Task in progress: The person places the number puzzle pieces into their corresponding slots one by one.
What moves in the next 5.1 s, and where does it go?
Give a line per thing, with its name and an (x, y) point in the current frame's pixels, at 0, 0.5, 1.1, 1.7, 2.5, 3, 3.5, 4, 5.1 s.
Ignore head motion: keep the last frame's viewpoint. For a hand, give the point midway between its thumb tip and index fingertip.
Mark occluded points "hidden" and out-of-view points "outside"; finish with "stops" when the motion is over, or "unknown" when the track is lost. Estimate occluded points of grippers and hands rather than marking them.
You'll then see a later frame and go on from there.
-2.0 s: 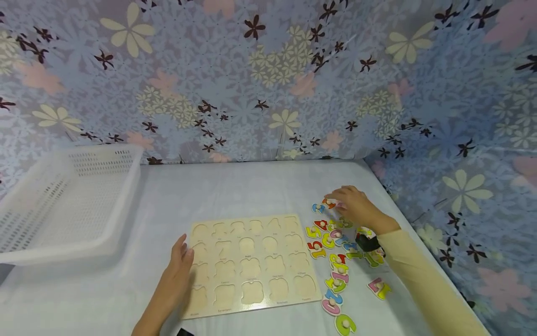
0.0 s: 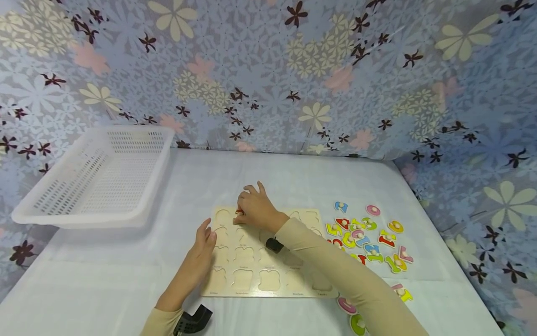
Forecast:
pink number 0 piece: (373, 210) (373, 210) (375, 208) (377, 207) (235, 209) (221, 214) stops
right hand: (246, 218) (248, 217) (359, 203) (379, 210) (244, 212) (230, 214) (231, 211) (230, 213) (400, 220)

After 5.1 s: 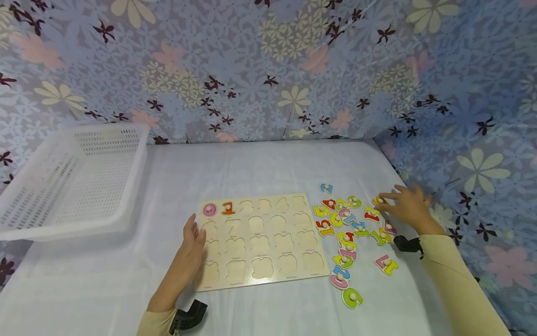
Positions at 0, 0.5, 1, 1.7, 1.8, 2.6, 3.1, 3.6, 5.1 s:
yellow-orange number 9 piece: (378, 202) (378, 200) (291, 214) (277, 221) stops
right hand: (381, 198) (381, 200) (298, 214) (283, 222) (282, 222) (281, 224) (289, 222) (369, 207) (386, 237)

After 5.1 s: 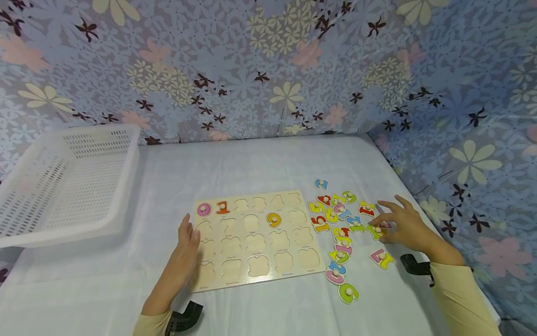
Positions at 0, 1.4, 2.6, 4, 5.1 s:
green and orange number 16 piece: (378, 230) (343, 224) (333, 214) (202, 278) (203, 273)
right hand: (380, 232) (348, 227) (344, 216) (214, 265) (243, 242)

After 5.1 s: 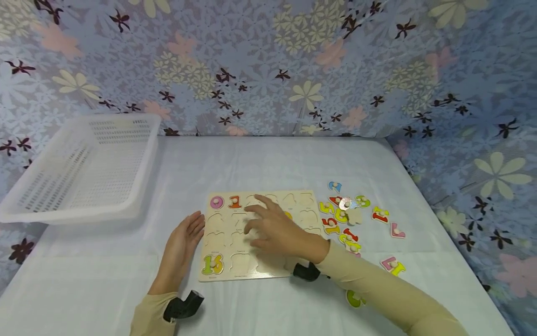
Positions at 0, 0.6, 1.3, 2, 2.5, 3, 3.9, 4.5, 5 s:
green number 3 piece: (362, 201) (362, 201) (367, 193) (274, 200) stops
pink and yellow number 14 piece: (352, 247) (352, 247) (352, 247) (352, 247) (352, 247) (352, 247) (352, 247) (353, 250) (326, 234)
right hand: (256, 238) (378, 199) (372, 195) (284, 201) (278, 202) (292, 200) (384, 233) (359, 253) (331, 239)

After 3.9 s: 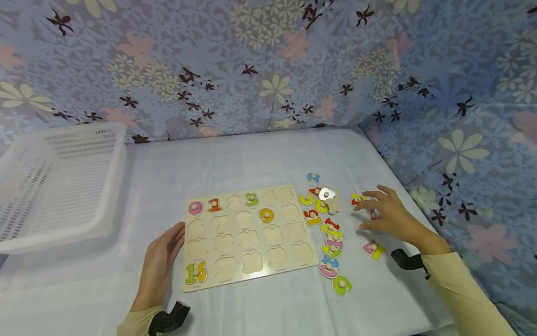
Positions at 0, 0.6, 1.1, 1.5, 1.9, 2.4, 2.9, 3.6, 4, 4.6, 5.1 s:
pink and yellow number 14 piece: (333, 242) (332, 240) (305, 227) (267, 235) stops
yellow and red number 11 piece: (358, 201) (358, 201) (358, 201) (358, 201) (358, 201) (358, 201) (358, 201) (358, 201) (358, 201) (340, 189) (232, 227)
right hand: (361, 219) (339, 242) (309, 232) (276, 239) (278, 238) (279, 236) (342, 231) (376, 221) (372, 205) (343, 192) (239, 227)

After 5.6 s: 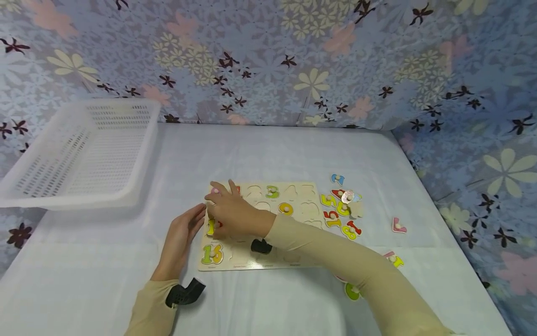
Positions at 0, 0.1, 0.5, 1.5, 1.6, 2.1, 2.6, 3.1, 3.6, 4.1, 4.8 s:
blue number 2 piece: (337, 178) (337, 178) (337, 178) (337, 178) (337, 178) (337, 178) (337, 178) (338, 177) (289, 177) (254, 191) (255, 191)
right hand: (221, 228) (219, 229) (219, 234) (342, 186) (360, 185) (399, 208) (361, 185) (344, 180) (298, 183) (263, 196) (283, 185)

